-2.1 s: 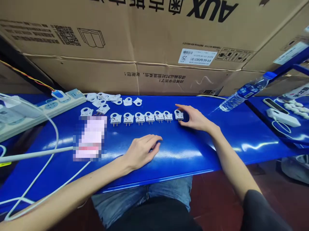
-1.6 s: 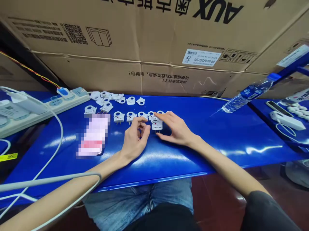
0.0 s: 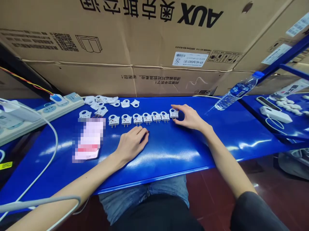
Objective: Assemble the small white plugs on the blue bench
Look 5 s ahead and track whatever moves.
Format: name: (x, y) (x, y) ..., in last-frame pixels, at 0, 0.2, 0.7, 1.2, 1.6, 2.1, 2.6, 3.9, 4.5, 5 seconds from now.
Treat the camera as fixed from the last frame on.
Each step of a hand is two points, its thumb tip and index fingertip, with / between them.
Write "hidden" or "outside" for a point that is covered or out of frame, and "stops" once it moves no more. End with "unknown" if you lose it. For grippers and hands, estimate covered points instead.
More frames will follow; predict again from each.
small white plug: (165, 116) (165, 116) (165, 116) (159, 117) (151, 127) (152, 129) (164, 113) hidden (164, 113) (164, 113)
left hand: (147, 133)/(147, 135) (146, 133)/(145, 136) (146, 133)/(144, 132) (146, 130)/(146, 129) (146, 130)/(147, 127) (147, 128)/(146, 129) (145, 130)/(145, 130) (143, 129)/(143, 133) (144, 128)/(141, 135) (144, 126)/(144, 125)
right hand: (175, 120)/(170, 106) (175, 121)/(170, 110) (166, 125)/(162, 109) (160, 126)/(156, 107) (153, 135)/(146, 116) (152, 134)/(143, 120) (165, 121)/(163, 104) (159, 124)/(156, 110) (158, 123)/(156, 110) (154, 128)/(151, 117)

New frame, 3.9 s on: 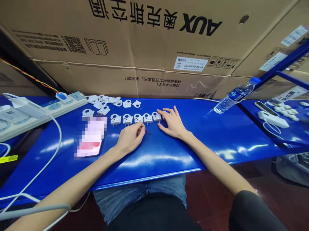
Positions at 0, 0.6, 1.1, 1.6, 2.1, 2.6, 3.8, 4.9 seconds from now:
small white plug: (156, 116) (157, 115) (152, 121) (151, 126) (150, 126) (151, 126) (155, 116) (157, 115)
left hand: (144, 128)/(143, 132) (145, 127)/(142, 134) (145, 126)/(145, 124) (145, 126)/(146, 125) (145, 126)/(146, 125) (145, 126)/(146, 126) (146, 128)/(147, 128) (146, 130)/(147, 132)
right hand: (159, 124)/(156, 111) (158, 123)/(157, 110) (155, 127)/(152, 117) (154, 130)/(148, 123) (153, 130)/(148, 123) (153, 129)/(148, 121) (157, 124)/(156, 111) (159, 123)/(155, 112)

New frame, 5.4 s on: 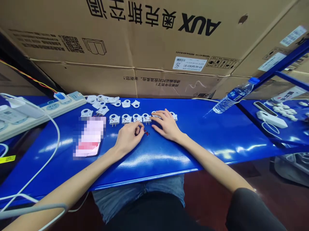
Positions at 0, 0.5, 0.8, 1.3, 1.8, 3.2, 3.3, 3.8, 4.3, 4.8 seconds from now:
small white plug: (146, 117) (146, 117) (148, 118) (147, 122) (146, 124) (146, 117) stops
small white plug: (137, 118) (137, 118) (137, 118) (137, 118) (137, 118) (137, 118) (137, 118) (137, 118) (138, 119) (147, 121)
left hand: (142, 128)/(143, 130) (143, 128)/(143, 129) (142, 125)/(142, 125) (143, 125)/(142, 122) (143, 126)/(142, 126) (140, 125)/(141, 126) (138, 124)/(139, 124) (134, 124)/(136, 122) (135, 123)/(136, 122) (142, 125)/(144, 123)
right hand: (152, 125)/(149, 118) (151, 123)/(149, 120) (152, 122)/(150, 120) (152, 125)/(149, 124) (152, 126)/(149, 126) (151, 119)/(151, 118) (151, 119)/(151, 118) (152, 120)/(151, 119) (151, 121)/(150, 119) (150, 125)/(145, 113)

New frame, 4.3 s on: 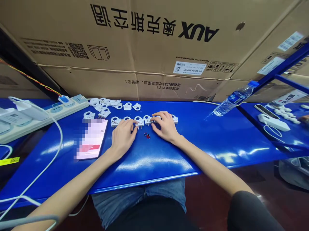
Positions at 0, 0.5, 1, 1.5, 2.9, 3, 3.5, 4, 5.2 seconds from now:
small white plug: (139, 121) (148, 124) (148, 123) (146, 125) (147, 122) (146, 122) (139, 120) stops
small white plug: (127, 119) (127, 119) (127, 119) (127, 119) (127, 119) (127, 119) (127, 119) (127, 119) (142, 124)
left hand: (136, 126)/(137, 125) (144, 127)/(145, 126) (140, 126)/(143, 123) (143, 126)/(143, 126) (142, 128)/(144, 125) (142, 128)/(144, 126) (138, 125)/(138, 123) (134, 125)/(135, 122) (140, 127)/(141, 126)
right hand: (152, 123)/(151, 121) (151, 128)/(146, 116) (152, 126)/(147, 114) (151, 127)/(146, 119) (152, 127)/(149, 115) (151, 127)/(148, 116) (152, 125)/(148, 121) (151, 126)/(148, 122) (150, 128)/(147, 115)

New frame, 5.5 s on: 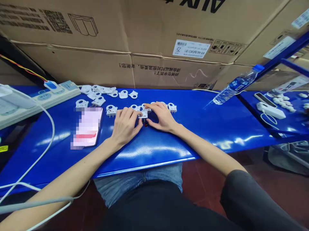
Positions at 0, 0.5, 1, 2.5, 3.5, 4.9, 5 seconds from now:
small white plug: (143, 112) (144, 112) (144, 114) (127, 109) stops
small white plug: (111, 110) (111, 110) (111, 110) (114, 110) (117, 112) (143, 113) (142, 113)
left hand: (139, 117)/(141, 115) (139, 115)/(138, 110) (140, 115)/(139, 112) (112, 104)/(109, 103) (119, 109)/(116, 106) (139, 114)/(138, 113) (138, 114)/(138, 114)
right hand: (148, 119)/(142, 104) (150, 117)/(145, 105) (149, 118)/(145, 106) (132, 113)/(131, 110) (141, 102)/(138, 99) (145, 119)/(141, 105) (145, 119)/(141, 106)

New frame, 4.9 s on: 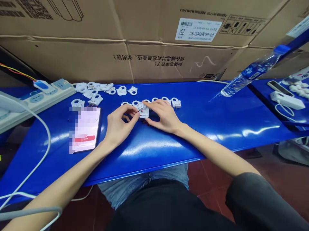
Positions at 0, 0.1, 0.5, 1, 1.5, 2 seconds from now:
small white plug: (143, 111) (143, 111) (144, 108) (144, 106) (127, 103) (112, 110)
left hand: (140, 113)/(139, 112) (139, 113)/(138, 113) (140, 115)/(140, 116) (137, 113)/(139, 107) (124, 109)/(124, 107) (111, 114)/(109, 113)
right hand: (146, 118)/(142, 103) (146, 118)/(141, 103) (148, 115)/(143, 100) (147, 113)/(145, 98) (149, 111)/(146, 97) (160, 141)/(161, 123)

